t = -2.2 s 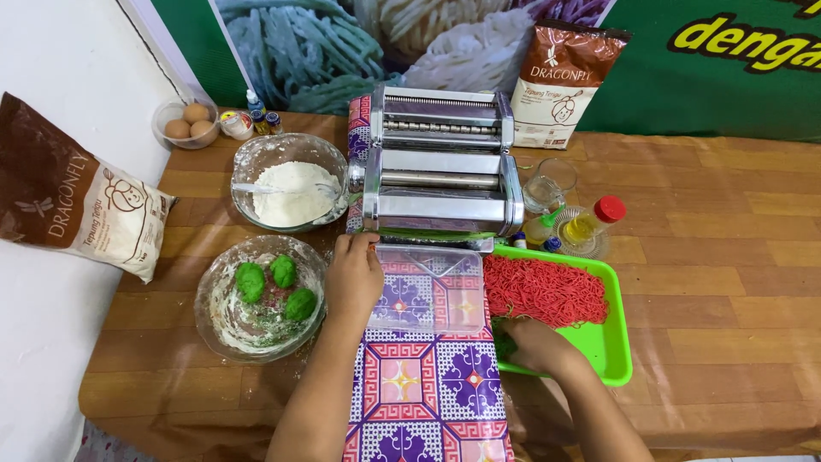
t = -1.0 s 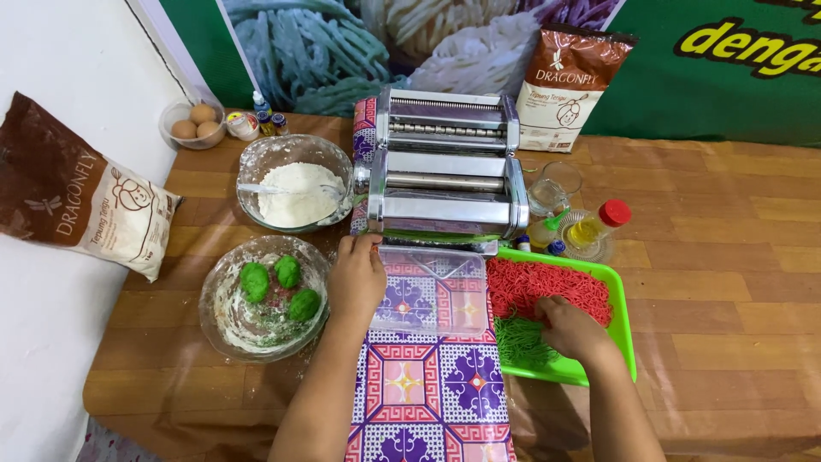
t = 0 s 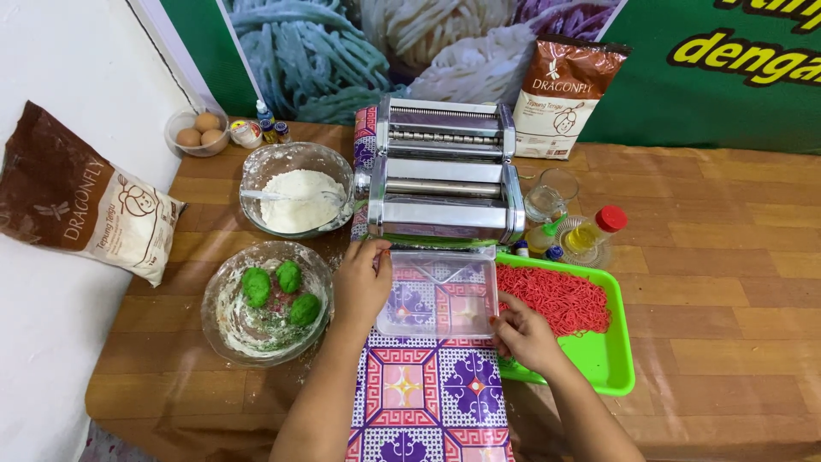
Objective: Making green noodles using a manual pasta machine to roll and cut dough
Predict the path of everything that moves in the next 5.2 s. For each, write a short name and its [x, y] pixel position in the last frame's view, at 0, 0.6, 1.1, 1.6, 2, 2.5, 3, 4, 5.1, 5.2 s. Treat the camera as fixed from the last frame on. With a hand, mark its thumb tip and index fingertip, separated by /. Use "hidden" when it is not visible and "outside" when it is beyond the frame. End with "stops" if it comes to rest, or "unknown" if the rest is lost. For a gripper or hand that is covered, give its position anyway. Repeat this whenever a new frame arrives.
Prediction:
clear plastic container: [436, 294] [591, 252] [533, 153] hidden hidden hidden hidden hidden hidden hidden
green dough piece: [289, 276] [289, 276] [289, 276] [289, 276] [289, 276] [305, 270] [320, 264] [416, 280] [411, 287] [410, 284]
left hand: [385, 255]/[388, 248] [393, 253]/[392, 245] [390, 257]/[391, 244] [390, 256]/[392, 244] [391, 257]/[393, 244] [304, 260]/[292, 257] [318, 259]/[325, 247] [387, 258]/[411, 271] [395, 256]/[403, 281] [385, 252]/[403, 271]
right hand: [495, 323]/[490, 294] [647, 290]/[649, 275] [545, 174]/[549, 164] [495, 166]/[492, 160] [542, 194]/[548, 188] [427, 286]/[437, 278] [431, 276]/[437, 271] [418, 288]/[424, 280] [398, 311]/[414, 294] [403, 298]/[417, 295]

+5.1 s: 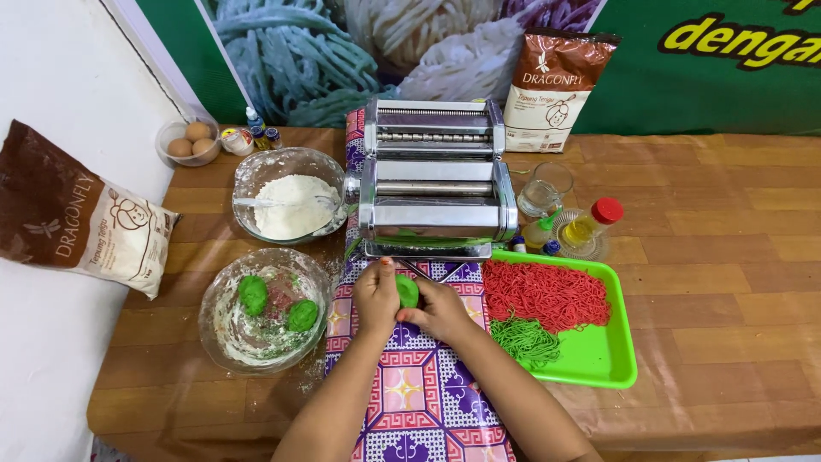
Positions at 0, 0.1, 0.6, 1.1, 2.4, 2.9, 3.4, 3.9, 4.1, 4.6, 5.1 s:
green dough piece: [405, 290] [405, 287] [415, 298] [419, 301] [416, 302] [415, 302] [412, 300] [422, 296] [418, 294] stops
left hand: [388, 260]/[398, 285] [377, 256]/[397, 275] [406, 262]/[403, 291] [419, 269]/[410, 293] [378, 259]/[402, 291] [391, 261]/[397, 292] [388, 261]/[394, 290] [416, 270]/[414, 283] [390, 259]/[404, 286] [406, 262]/[401, 282] [408, 263]/[400, 282]
right hand: [394, 315]/[409, 297] [398, 301]/[413, 298] [408, 306]/[424, 313] [409, 307]/[426, 311] [404, 316]/[414, 308] [404, 315]/[409, 303] [403, 315]/[409, 303] [413, 308]/[419, 300] [409, 304]/[412, 287] stops

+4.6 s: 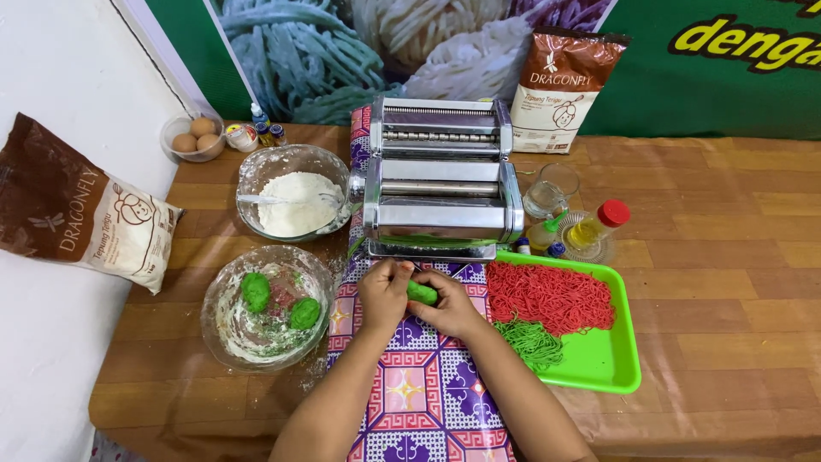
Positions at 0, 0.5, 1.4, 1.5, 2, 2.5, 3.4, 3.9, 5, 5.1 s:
green dough piece: [421, 294] [418, 291] [427, 297] [424, 294] [426, 297] [422, 302] [429, 285] [427, 287] [419, 280] [425, 278]
left hand: [411, 261]/[405, 280] [413, 262]/[405, 280] [414, 268]/[418, 280] [407, 269]/[414, 286] [415, 267]/[414, 286] [407, 258]/[405, 288] [413, 246]/[419, 269] [419, 254]/[418, 270] [398, 245]/[414, 262] [407, 249]/[414, 272]
right hand: [409, 303]/[410, 285] [408, 307]/[411, 284] [417, 305]/[426, 280] [412, 307]/[418, 279] [416, 299]/[422, 300] [416, 289]/[426, 306] [438, 260]/[440, 268] [438, 257]/[431, 277] [420, 270]/[425, 282] [428, 267]/[430, 280]

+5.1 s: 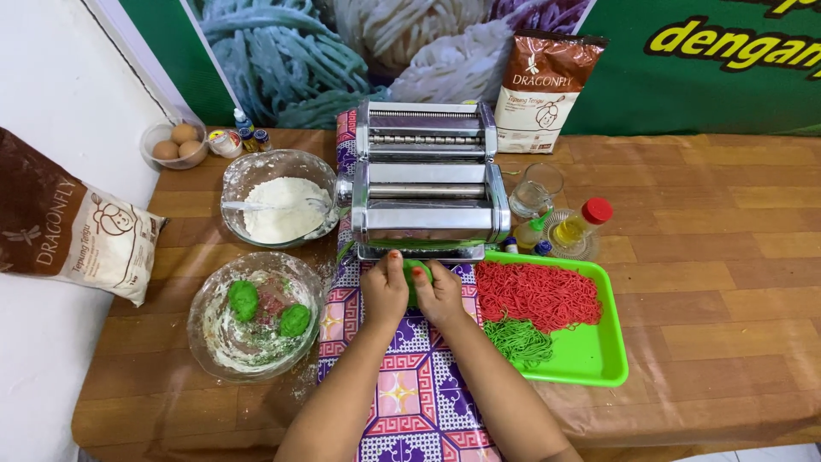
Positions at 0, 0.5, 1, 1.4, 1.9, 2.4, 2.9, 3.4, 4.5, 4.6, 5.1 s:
green dough piece: [414, 280] [404, 274] [414, 277] [417, 269] [415, 270] [411, 300] [408, 313] stops
left hand: [396, 252]/[404, 274] [376, 249]/[386, 273] [397, 253]/[402, 271] [422, 284]/[418, 280] [425, 292]/[424, 278] [406, 267]/[391, 300] [319, 201]/[325, 208] [337, 170]/[350, 191] [341, 167]/[351, 179] [330, 166]/[346, 185] [329, 202]/[334, 212]
right hand: [417, 269]/[420, 281] [395, 290]/[399, 278] [406, 282]/[407, 280] [427, 260]/[420, 271] [430, 263]/[423, 278] [419, 286]/[421, 299] [484, 203]/[495, 185] [485, 215]/[482, 206] stops

